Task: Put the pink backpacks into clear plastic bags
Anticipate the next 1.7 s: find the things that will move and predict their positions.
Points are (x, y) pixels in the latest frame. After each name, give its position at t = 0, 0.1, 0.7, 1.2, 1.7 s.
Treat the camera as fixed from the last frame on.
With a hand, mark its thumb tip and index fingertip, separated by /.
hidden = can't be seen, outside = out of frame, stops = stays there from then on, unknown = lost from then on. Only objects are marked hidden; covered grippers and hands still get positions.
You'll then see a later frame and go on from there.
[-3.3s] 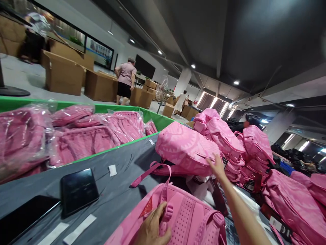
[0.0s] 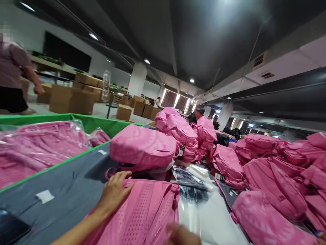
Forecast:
pink backpack: (138, 218) (138, 220) (143, 221) (139, 212) (141, 205)
left hand: (136, 182)/(137, 176) (147, 186)/(149, 184) (159, 181)/(160, 184) (171, 198)/(174, 190) (177, 201)/(172, 205)
right hand: (168, 217)/(163, 214) (174, 198)/(172, 200) (182, 189)/(182, 185) (179, 189)/(177, 189) (174, 210)/(178, 207)

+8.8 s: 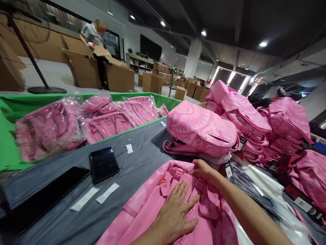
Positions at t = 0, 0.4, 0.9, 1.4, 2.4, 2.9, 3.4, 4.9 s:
pink backpack: (173, 218) (171, 231) (174, 228) (173, 224) (176, 213) outside (170, 240) outside
left hand: (195, 221)/(199, 195) (201, 228)/(202, 196) (201, 223)/(201, 194) unknown
right hand: (191, 173)/(192, 169) (187, 168)/(183, 163) (169, 168)/(170, 165) (165, 166)/(165, 161) (201, 167)/(198, 164) outside/(175, 240) (182, 239)/(177, 224) unknown

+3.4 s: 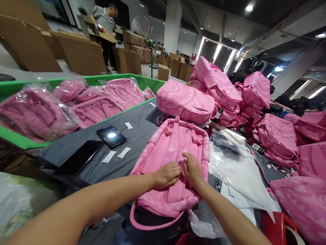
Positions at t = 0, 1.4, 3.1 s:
pink backpack: (172, 167) (170, 187) (174, 159)
clear plastic bag: (232, 160) (232, 160) (238, 164)
left hand: (180, 176)/(180, 177) (175, 211)/(182, 186) (186, 183)/(192, 168)
right hand: (179, 164)/(176, 160) (224, 237)/(222, 219) (252, 131)/(250, 142)

